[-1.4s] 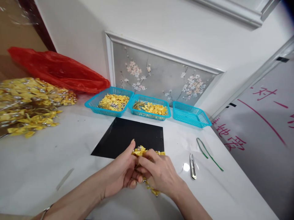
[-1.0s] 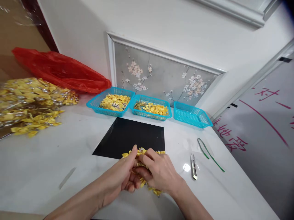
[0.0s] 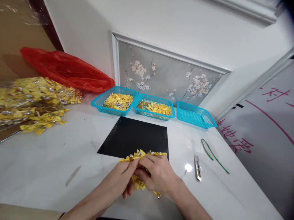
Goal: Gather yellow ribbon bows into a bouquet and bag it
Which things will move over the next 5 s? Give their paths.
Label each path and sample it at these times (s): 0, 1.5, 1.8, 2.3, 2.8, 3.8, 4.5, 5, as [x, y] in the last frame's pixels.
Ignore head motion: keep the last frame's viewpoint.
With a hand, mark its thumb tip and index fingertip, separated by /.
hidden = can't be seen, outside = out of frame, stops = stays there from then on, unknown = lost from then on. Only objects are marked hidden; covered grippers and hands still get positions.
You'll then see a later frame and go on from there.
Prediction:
bunch of yellow ribbon bows: [144, 170] [146, 172] [150, 176] [154, 172] [156, 166] [152, 171] stops
thin white string: hidden [158, 169] [158, 161] [156, 145] [156, 138] [157, 162] [158, 157] [154, 155]
left hand: [141, 157]/[141, 177] [133, 152]/[134, 169] [150, 149]/[147, 169] [152, 156]/[153, 155] [154, 154]/[152, 154] [160, 161]/[155, 173] [149, 160]/[162, 155] [149, 158]/[152, 157]
right hand: [138, 169]/[139, 170] [167, 168]/[161, 170] [166, 171]/[158, 165] [155, 147]/[155, 155] [158, 139]/[158, 146] [168, 156]/[165, 164] [165, 154]/[159, 152] [161, 155]/[153, 152]

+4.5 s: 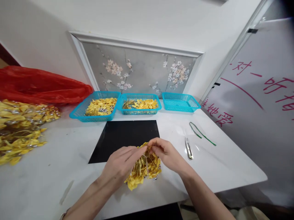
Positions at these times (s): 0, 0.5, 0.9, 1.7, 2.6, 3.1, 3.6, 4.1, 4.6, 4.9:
bunch of yellow ribbon bows: [144, 166] [143, 167] [140, 163] [139, 164] [137, 166] [137, 166] [136, 166] [137, 165] stops
thin white string: [147, 152] [143, 152] [141, 159] [140, 159] [137, 161] [139, 162] [138, 162] [138, 161] [140, 163] [141, 161]
left hand: [138, 158]/[149, 150] [138, 156]/[141, 154] [124, 162]/[126, 167] [134, 149]/[130, 161] [128, 167]/[126, 174] [134, 164]/[133, 176] [131, 164]/[130, 179] [130, 166]/[129, 175] [137, 169]/[139, 178] [140, 164]/[140, 173]
right hand: [153, 148]/[147, 148] [150, 150]/[141, 150] [164, 153]/[157, 156] [147, 146]/[151, 152] [149, 158]/[140, 157] [153, 158]/[148, 161] [150, 158]/[145, 160] [150, 159]/[145, 161] [150, 157]/[146, 159] [156, 151]/[150, 154]

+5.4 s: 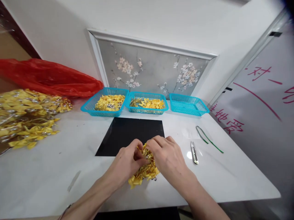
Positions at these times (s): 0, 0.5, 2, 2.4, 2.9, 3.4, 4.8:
left hand: [146, 159]/[144, 155] [143, 156]/[147, 159] [139, 156]/[145, 164] [136, 157]/[147, 151] [134, 156]/[143, 148] [138, 156]/[148, 152] [136, 155]/[138, 161]
right hand: [154, 146]/[149, 150] [161, 164]/[158, 166] [148, 155]/[143, 159] [147, 155]/[142, 159] [148, 156]/[143, 157] [148, 160]/[143, 161] [152, 157]/[151, 159]

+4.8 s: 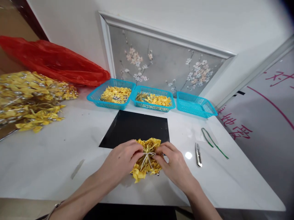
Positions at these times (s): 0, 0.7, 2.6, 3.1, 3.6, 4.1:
clear plastic bag: hidden hidden [194, 125] [185, 166] outside outside
left hand: [141, 150]/[142, 156] [139, 150]/[139, 149] unknown
right hand: [157, 154]/[156, 155] [162, 147]/[159, 144] [212, 118]/[207, 112] [247, 179]/[225, 159] outside/[230, 191] [195, 210]/[189, 184]

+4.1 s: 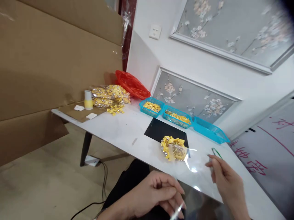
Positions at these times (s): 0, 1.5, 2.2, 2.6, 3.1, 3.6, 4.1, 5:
bunch of yellow ribbon bows: [174, 149] [174, 149] [174, 149] [174, 149] [174, 149] [174, 149] [173, 145] [160, 152]
clear plastic bag: [191, 174] [157, 143] [158, 141] [154, 142] [154, 145] [155, 143] [156, 141] [161, 132]
left hand: [180, 189]/[182, 196] [151, 149]/[148, 139] [146, 152]/[144, 144] [144, 151]/[134, 133] [143, 148]/[148, 148] [147, 141]/[147, 143] [151, 142]/[151, 142] [158, 136]/[157, 144]
right hand: [213, 159]/[208, 156] [170, 162]/[165, 158] [168, 156]/[166, 151] [168, 158]/[164, 152] [156, 160]/[153, 152] [177, 147]/[173, 143] [184, 143]/[180, 140] [169, 150]/[166, 140]

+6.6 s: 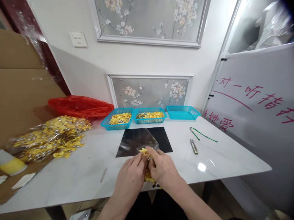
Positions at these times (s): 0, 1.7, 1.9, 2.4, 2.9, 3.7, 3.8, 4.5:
bunch of yellow ribbon bows: [148, 165] [151, 161] [152, 160] [150, 154] [148, 159] [142, 153] [142, 155] [139, 157]
thin white string: hidden hidden hidden hidden [147, 153] [141, 149] [142, 150] [140, 152]
clear plastic bag: [142, 149] [148, 153] [146, 153] [144, 150] [142, 158] [138, 157] [138, 158] [137, 162]
right hand: [154, 160]/[146, 149] [159, 153]/[157, 145] [159, 153]/[159, 147] [158, 152]/[161, 143] [151, 177]/[143, 175] [146, 176]/[136, 171] [148, 175]/[139, 175] [170, 162]/[163, 159]

